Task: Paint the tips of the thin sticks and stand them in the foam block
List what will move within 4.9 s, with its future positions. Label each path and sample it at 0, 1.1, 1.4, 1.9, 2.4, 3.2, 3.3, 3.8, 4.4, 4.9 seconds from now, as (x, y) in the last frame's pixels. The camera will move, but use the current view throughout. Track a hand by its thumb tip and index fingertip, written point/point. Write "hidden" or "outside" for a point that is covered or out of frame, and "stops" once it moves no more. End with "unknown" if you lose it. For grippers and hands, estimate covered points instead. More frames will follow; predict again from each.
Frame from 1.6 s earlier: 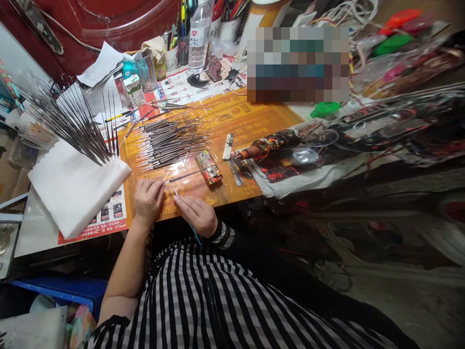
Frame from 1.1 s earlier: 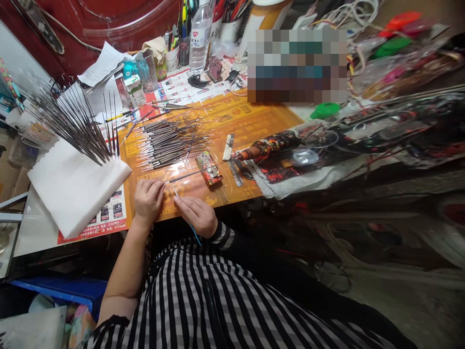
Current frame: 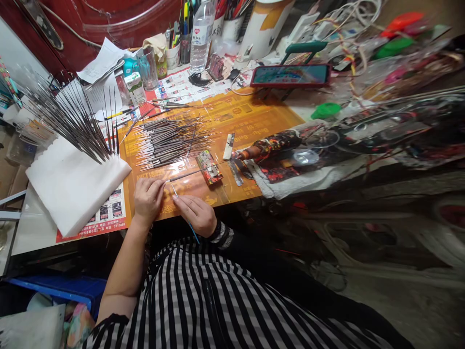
blue-handled paintbrush: (187, 218) (194, 226) (194, 225) (262, 216) outside (367, 146) (365, 146) (412, 149) outside (242, 183)
thin dark stick: (182, 176) (111, 148) (112, 143) (109, 134) (115, 124) stops
thin dark stick: hidden hidden hidden hidden hidden (151, 158) (149, 159) (149, 166) (168, 163) (170, 173)
left hand: (163, 185)/(165, 183) (114, 164)/(116, 165) (114, 164)/(116, 163) (116, 162)/(115, 165) (161, 161)/(157, 159) (148, 168)/(145, 165) (146, 167)/(143, 165) (139, 178)/(138, 171) (157, 176)/(156, 173) (156, 180)/(157, 176)
right hand: (182, 209)/(173, 199) (184, 215)/(176, 210) (184, 214)/(177, 209) (240, 201)/(234, 188) outside (339, 138)/(321, 144) (337, 138)/(319, 144) (369, 136)/(342, 144) (413, 144)/(377, 150) (235, 178)/(229, 163)

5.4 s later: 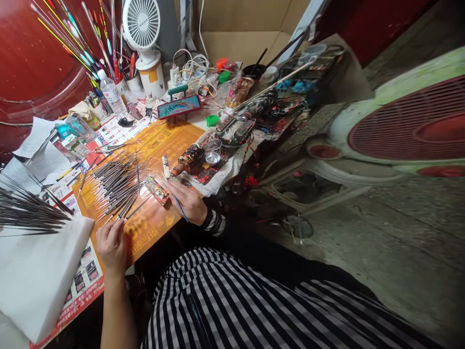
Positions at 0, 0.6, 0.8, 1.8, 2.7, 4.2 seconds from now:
blue-handled paintbrush: (175, 200) (197, 206) (195, 206) (194, 216) (178, 224) (178, 225)
right hand: (171, 197)/(162, 183) (188, 201)/(182, 192) (186, 201)/(180, 193) (183, 210)/(176, 203) (170, 218)/(163, 211) (170, 219)/(162, 212)

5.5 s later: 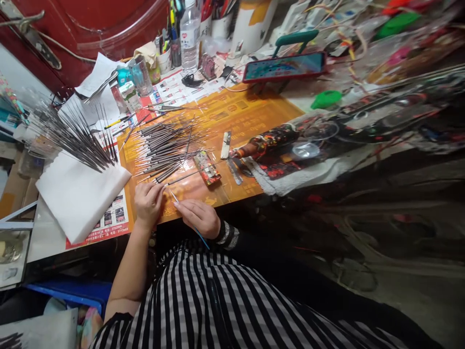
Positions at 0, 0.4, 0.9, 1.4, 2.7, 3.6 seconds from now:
thin dark stick: (179, 179) (179, 181) (179, 180) (180, 180) (180, 180) (111, 154)
left hand: (163, 188)/(164, 186) (163, 189)/(165, 187) (164, 189)/(165, 187) (164, 189)/(165, 187) (163, 189)/(165, 187) (115, 179)/(117, 177)

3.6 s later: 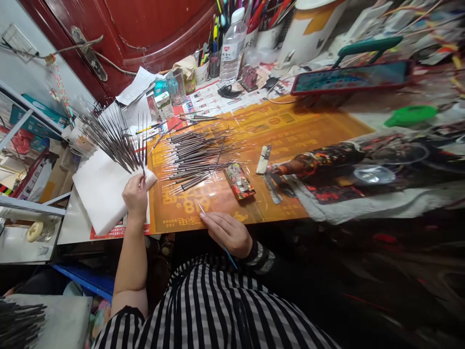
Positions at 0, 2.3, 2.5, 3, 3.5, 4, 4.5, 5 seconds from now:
blue-handled paintbrush: (218, 236) (234, 225) (277, 225) (273, 192) (274, 190) (305, 211) (297, 207) (294, 207)
thin dark stick: hidden (187, 175) (200, 180) (203, 180) stops
left hand: (143, 178)/(145, 177) (178, 191)/(180, 186) (182, 187)/(185, 182) (184, 189)/(188, 184) stops
right hand: (209, 226)/(201, 217) (221, 217)/(212, 210) (258, 214)/(250, 199) (267, 188)/(263, 168) (269, 185)/(270, 163) (285, 200)/(292, 184) (280, 199)/(284, 181) (278, 199)/(278, 182)

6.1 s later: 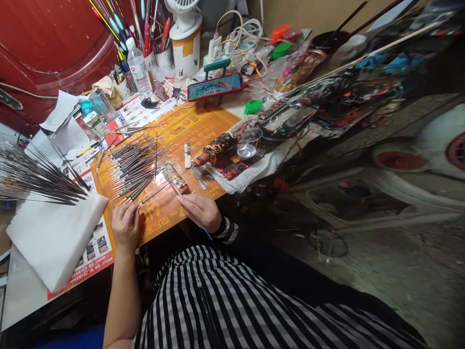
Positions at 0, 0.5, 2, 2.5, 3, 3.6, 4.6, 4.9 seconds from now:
blue-handled paintbrush: (193, 213) (192, 213) (192, 215) (194, 219) (171, 237) stops
right hand: (185, 209)/(176, 199) (185, 208)/(176, 198) (184, 208)/(176, 198) (184, 212)/(176, 203) (163, 230)/(152, 224) stops

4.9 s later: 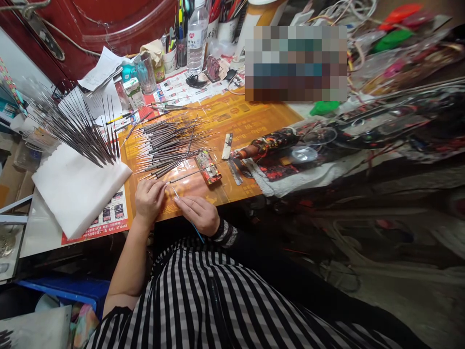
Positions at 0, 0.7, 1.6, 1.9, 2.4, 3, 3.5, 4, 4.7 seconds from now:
blue-handled paintbrush: (190, 218) (190, 218) (193, 222) (194, 224) (194, 223) (196, 222) (213, 218) (242, 194) (235, 175)
thin dark stick: (182, 177) (182, 177) (177, 177) (131, 166) (107, 155) (100, 154) hidden hidden hidden
thin dark stick: hidden hidden hidden hidden hidden hidden (163, 166) (171, 171) (173, 172)
left hand: (165, 186)/(166, 184) (165, 186)/(166, 184) (159, 186)/(161, 184) (122, 181)/(125, 179) (109, 173)/(111, 173) (109, 174)/(111, 177) (150, 177)/(151, 178) (155, 180)/(157, 178) (156, 181)/(159, 175)
right hand: (183, 209)/(174, 200) (183, 209)/(174, 200) (185, 213)/(177, 204) (186, 214)/(178, 207) (185, 214)/(177, 207) (186, 213)/(179, 205) (201, 208)/(195, 197) (232, 185)/(230, 170) (232, 171)/(228, 152)

